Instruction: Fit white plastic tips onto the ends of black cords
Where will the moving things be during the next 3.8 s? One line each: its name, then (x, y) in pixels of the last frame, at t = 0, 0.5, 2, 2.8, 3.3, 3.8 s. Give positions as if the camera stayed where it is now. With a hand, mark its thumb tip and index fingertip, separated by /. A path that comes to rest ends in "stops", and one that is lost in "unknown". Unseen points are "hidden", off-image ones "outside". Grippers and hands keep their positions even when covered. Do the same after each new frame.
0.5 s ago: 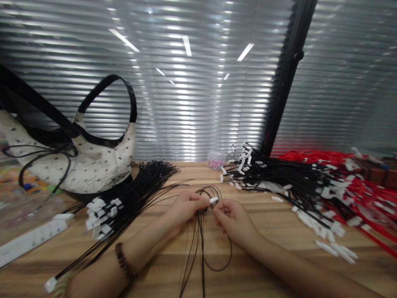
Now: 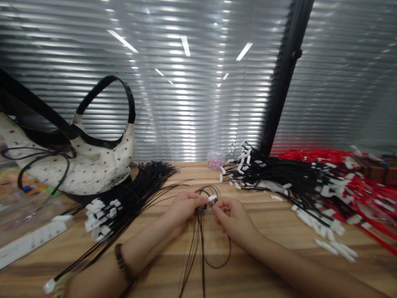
bunch of black cords: (200, 215) (200, 216) (202, 213) (201, 208) (201, 208) (202, 201)
left hand: (210, 201)/(209, 208) (209, 199)/(204, 206) (212, 198)/(210, 206) (213, 200)/(210, 209) (216, 203)/(214, 211) (202, 187)/(200, 194)
right hand: (212, 207)/(215, 213) (212, 207)/(215, 213) (212, 207)/(215, 212) (211, 211)/(212, 191) (209, 209)/(214, 203) (240, 194)/(244, 200)

